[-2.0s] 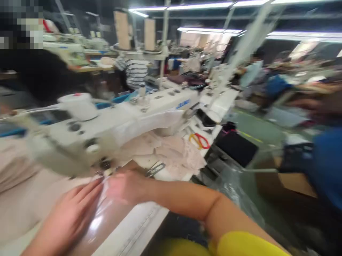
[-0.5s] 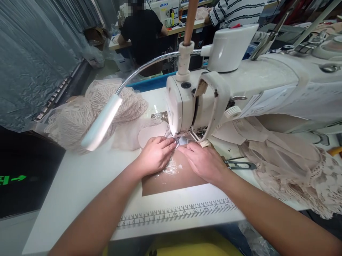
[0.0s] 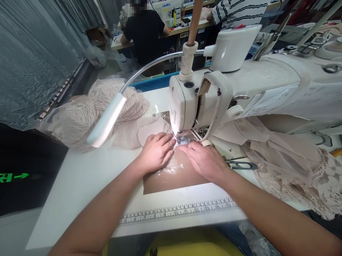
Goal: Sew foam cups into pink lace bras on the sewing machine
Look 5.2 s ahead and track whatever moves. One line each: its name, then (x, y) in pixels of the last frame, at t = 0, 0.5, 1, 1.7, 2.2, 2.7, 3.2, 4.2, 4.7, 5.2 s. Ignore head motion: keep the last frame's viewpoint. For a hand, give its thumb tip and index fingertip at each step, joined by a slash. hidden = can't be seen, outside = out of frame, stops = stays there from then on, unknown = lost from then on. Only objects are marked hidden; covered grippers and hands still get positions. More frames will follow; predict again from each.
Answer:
pink lace bra with foam cups: (151, 131) (150, 145) (152, 145) (151, 143) (150, 141) (151, 138) (150, 137) (143, 135) (150, 157) (159, 170)
black thread snips: (242, 165) (242, 165) (242, 165) (242, 165) (242, 165) (242, 165) (242, 165) (242, 165) (222, 165) (229, 160)
left hand: (173, 151)/(177, 141) (176, 161)/(172, 159) (180, 164)/(184, 154) (174, 159)/(175, 163) (176, 160)/(180, 157) (178, 159)/(180, 149) (176, 155)/(179, 146) (170, 150)/(171, 139) (169, 184)/(179, 179) (163, 156)/(161, 139)
right hand: (191, 152)/(180, 148) (194, 150)/(185, 146) (191, 153)/(182, 152) (191, 154)/(180, 150) (183, 161)/(188, 167) (185, 157)/(187, 165) (185, 157)/(180, 155) (182, 158)/(177, 153) (226, 169)/(213, 158) (241, 166)/(227, 159)

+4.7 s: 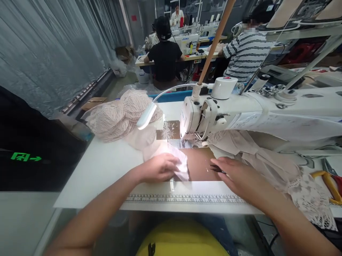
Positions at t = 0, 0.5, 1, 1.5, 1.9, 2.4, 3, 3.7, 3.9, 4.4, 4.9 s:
pink lace bra with foam cups: (161, 151) (166, 164) (168, 169) (167, 174) (168, 174) (168, 179) (169, 179) (170, 180) (173, 179) (169, 159) (169, 164)
black thread snips: (218, 169) (225, 167) (201, 163) (189, 162) (194, 163) (189, 163) (190, 161) (191, 162) (192, 163) (190, 161) (188, 159)
left hand: (173, 172)/(181, 171) (171, 152)/(170, 141) (176, 158)/(178, 158) (179, 163)/(183, 164) (178, 160)/(181, 163) (180, 165)/(180, 170) (182, 166)/(181, 171) (185, 167)/(181, 171) (179, 163)/(179, 165) (171, 141)/(175, 141) (183, 156)/(184, 148)
right hand: (220, 170)/(211, 162) (233, 171)/(223, 165) (201, 165)/(191, 157) (183, 163)/(178, 158) (188, 164)/(184, 161) (183, 164)/(178, 163) (185, 163)/(184, 162) (182, 165)/(189, 165) (184, 163)/(192, 166) (194, 162)/(184, 157) (192, 159)/(184, 152)

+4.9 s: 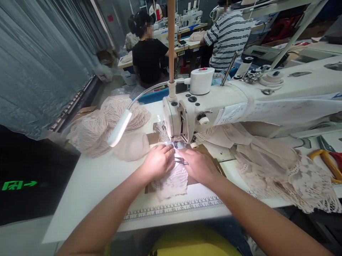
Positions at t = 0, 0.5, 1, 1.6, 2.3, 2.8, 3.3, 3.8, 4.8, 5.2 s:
pink lace bra with foam cups: (163, 171) (161, 166) (159, 164) (154, 155) (157, 191) (161, 195) (164, 195) (164, 190) (169, 181) (172, 190)
black thread snips: (182, 161) (183, 162) (182, 162) (182, 162) (176, 193) (182, 190) (178, 172) (180, 169) (177, 192) (185, 165)
left hand: (175, 160)/(176, 150) (171, 156)/(175, 146) (173, 156)/(176, 148) (169, 154)/(172, 143) (150, 155)/(157, 153) (164, 178)/(154, 181) (169, 180)/(169, 176) (168, 172)/(172, 175) (152, 152)/(152, 143) (154, 159)/(153, 159)
right hand: (186, 161)/(177, 154) (188, 160)/(177, 156) (187, 160)/(177, 155) (187, 162)/(177, 156) (178, 187)/(168, 186) (189, 188)/(172, 190) (168, 175)/(171, 176) (173, 171)/(169, 167) (184, 186)/(180, 191) (177, 170)/(174, 162)

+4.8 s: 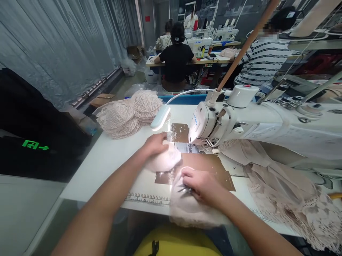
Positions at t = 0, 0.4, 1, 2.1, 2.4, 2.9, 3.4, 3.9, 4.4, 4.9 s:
pink lace bra with foam cups: (179, 178) (184, 185) (183, 187) (185, 187) (183, 186) (185, 186) stops
black thread snips: (185, 189) (201, 167) (191, 162) (190, 163) (189, 170) (190, 163) (191, 164) (189, 162) (188, 164) (191, 162)
left hand: (168, 147)/(169, 139) (173, 153)/(171, 153) (183, 167)/(179, 166) (183, 165)/(181, 168) (164, 165)/(164, 164) (181, 167)/(180, 165) (182, 162)/(180, 165) (184, 165)/(178, 168) (184, 169)/(172, 169) (181, 166)/(180, 166)
right hand: (194, 186)/(189, 189) (193, 169)/(189, 162) (183, 163)/(181, 162) (183, 164)/(182, 157) (183, 168)/(186, 174) (182, 163)/(184, 169) (188, 160)/(184, 158) (183, 163)/(182, 164) (182, 164)/(182, 166) (184, 164)/(185, 162)

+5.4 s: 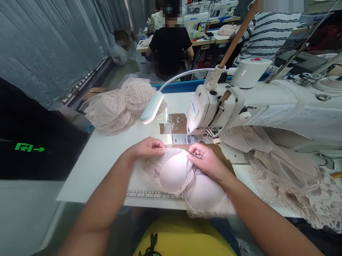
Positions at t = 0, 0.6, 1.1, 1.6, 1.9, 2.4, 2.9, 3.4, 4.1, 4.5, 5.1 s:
pink lace bra with foam cups: (190, 182) (188, 181) (185, 180) (148, 191) (121, 154) (121, 102) stops
black thread snips: (196, 155) (211, 156) (225, 173) (148, 169) (141, 129) (202, 143) (270, 159) (287, 167) (285, 166) (288, 167) hidden
pink lace bra with foam cups: hidden hidden hidden hidden hidden hidden (286, 161) (286, 161) (290, 250) (217, 221) (153, 196)
left hand: (165, 153)/(164, 154) (164, 140)/(173, 147) (166, 172)/(165, 170) (137, 188)/(142, 186) (96, 156)/(99, 157) (120, 116)/(111, 101) (128, 140)/(127, 127) (232, 182)/(241, 169) outside unknown
right hand: (187, 155)/(191, 156) (201, 157)/(201, 152) (212, 174)/(217, 178) (152, 164)/(150, 172) (134, 132)/(132, 133) (149, 116)/(138, 109) (254, 158)/(249, 152) (275, 165)/(280, 175) (280, 164)/(261, 156) (275, 165)/(262, 158) (167, 201)/(160, 190)

